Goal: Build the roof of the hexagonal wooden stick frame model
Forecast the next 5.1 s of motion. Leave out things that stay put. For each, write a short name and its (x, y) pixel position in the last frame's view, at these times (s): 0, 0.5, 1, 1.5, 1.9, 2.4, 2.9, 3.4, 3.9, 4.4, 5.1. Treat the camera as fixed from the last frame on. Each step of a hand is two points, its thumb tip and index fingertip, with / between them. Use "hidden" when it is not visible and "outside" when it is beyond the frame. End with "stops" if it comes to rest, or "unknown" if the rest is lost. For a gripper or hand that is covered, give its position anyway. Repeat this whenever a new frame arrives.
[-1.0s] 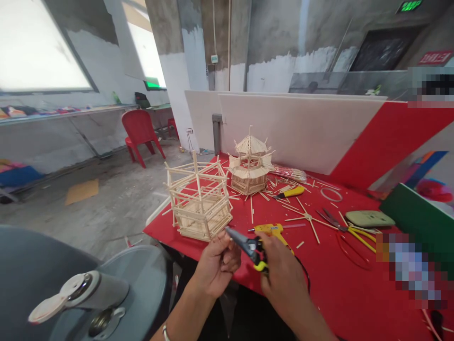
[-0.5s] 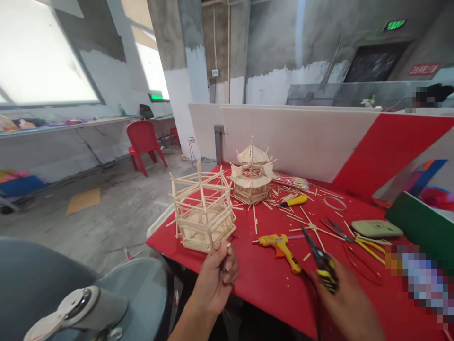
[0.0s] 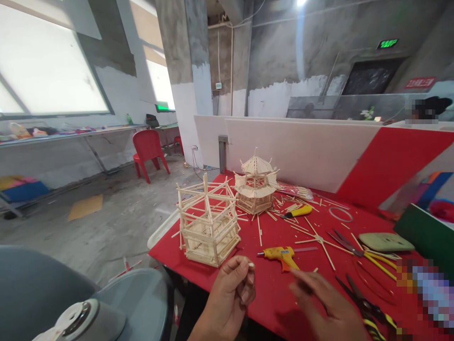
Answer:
yellow hot glue gun: (284, 256) (284, 256) (284, 256) (284, 253) (280, 214) (247, 204) (246, 204) (246, 203) (246, 203) (247, 205) (265, 221)
short wooden stick piece: (251, 265) (243, 275) (232, 268) (194, 237) (196, 221) (204, 220) (206, 222) (206, 221) (207, 220) (207, 220) (207, 215)
left hand: (249, 262)/(250, 270) (246, 280)/(243, 278) (234, 270)/(238, 266) (195, 238)/(193, 234) (196, 221)/(195, 222) (202, 221)/(201, 221) (203, 220)/(203, 221) (203, 219)/(203, 220) (204, 219)/(203, 220) (204, 220)/(204, 220) (206, 218)/(206, 218)
right hand: (294, 286)/(293, 271) (248, 275)/(240, 283) (292, 264)/(291, 256) (292, 266)/(287, 263) (275, 236)/(276, 230) (248, 216)/(255, 212) (251, 216)/(254, 213) (253, 216)/(254, 214) (253, 217)/(254, 214) (252, 217)/(255, 214) (260, 238)/(268, 228)

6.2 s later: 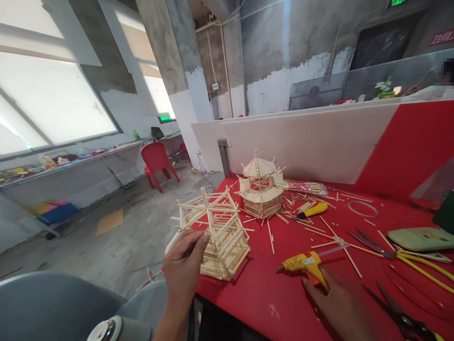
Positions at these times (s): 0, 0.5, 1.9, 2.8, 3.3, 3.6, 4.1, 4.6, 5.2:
left hand: (208, 236)/(208, 234) (209, 237)/(211, 235) (206, 239)/(212, 236) (207, 240)/(212, 238) (206, 240)/(212, 237) (206, 240)/(213, 237) (203, 248)/(205, 234) (199, 252)/(203, 242) (190, 255)/(192, 247)
right hand: (309, 277)/(312, 271) (308, 277)/(313, 270) (215, 237)/(200, 234) (216, 236)/(201, 235) (215, 237)/(200, 234) (216, 237)/(201, 234) (224, 242)/(213, 228) (225, 247)/(213, 234) (229, 253)/(217, 241)

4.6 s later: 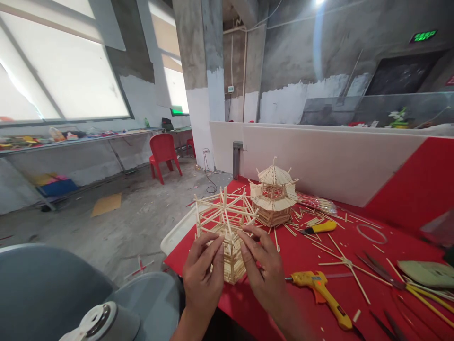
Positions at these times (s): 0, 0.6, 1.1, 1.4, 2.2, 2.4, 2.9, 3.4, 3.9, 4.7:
left hand: (219, 249)/(226, 239) (208, 250)/(212, 242) (198, 244)/(198, 235) (200, 248)/(200, 240) (216, 245)/(220, 240) (221, 238)/(227, 231) (223, 237)/(229, 233) (224, 237)/(229, 235) (203, 245)/(207, 243) (195, 248)/(202, 243)
right hand: (246, 248)/(237, 233) (250, 255)/(242, 241) (234, 267)/(239, 251) (231, 261)/(230, 252) (252, 262)/(246, 256) (238, 251)/(229, 243) (236, 246)/(225, 236) (235, 245)/(226, 235) (243, 257)/(233, 246) (253, 275)/(258, 249)

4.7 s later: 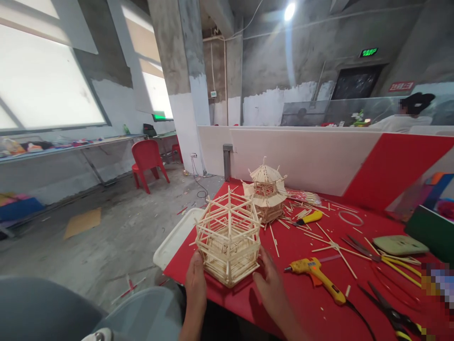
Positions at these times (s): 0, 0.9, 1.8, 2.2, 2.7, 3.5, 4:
left hand: (197, 253)/(203, 247) (223, 296)/(217, 277) (192, 250)/(188, 237) (202, 261)/(197, 244) (214, 278)/(202, 257) (199, 267)/(199, 254) (202, 249)/(206, 242)
right hand: (256, 271)/(258, 246) (258, 239)/(258, 225) (236, 278)/(228, 255) (246, 270)/(238, 249) (258, 267)/(245, 242) stops

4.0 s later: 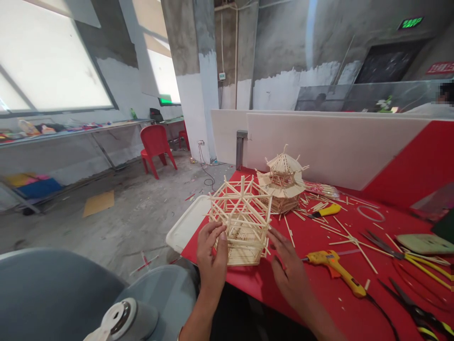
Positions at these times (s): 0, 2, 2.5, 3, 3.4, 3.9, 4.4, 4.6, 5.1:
long wooden stick: (289, 231) (289, 231) (289, 231) (289, 231) (289, 231) (293, 230) (283, 226) (295, 245) (297, 228)
left hand: (223, 235)/(227, 228) (215, 240)/(210, 226) unknown
right hand: (277, 257)/(267, 231) (284, 256)/(277, 231) (292, 258)/(285, 234) (314, 261)/(301, 256) (287, 230)/(288, 224) (289, 233)/(290, 228) (278, 229)/(280, 226) (293, 244)/(288, 248) (304, 244)/(292, 230)

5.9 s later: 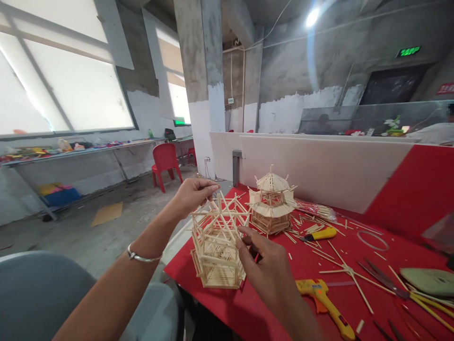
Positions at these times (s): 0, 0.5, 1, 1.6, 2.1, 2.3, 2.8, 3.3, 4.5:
long wooden stick: (231, 218) (271, 283) (248, 238) (235, 221) (233, 219) stops
right hand: (242, 242)/(234, 230) (250, 236)/(239, 235) (254, 244)/(243, 222) (249, 255)/(242, 245) (248, 253)/(241, 244) (247, 251)/(241, 242) (245, 247)/(239, 239) (243, 243)/(237, 239) (244, 243)/(236, 240)

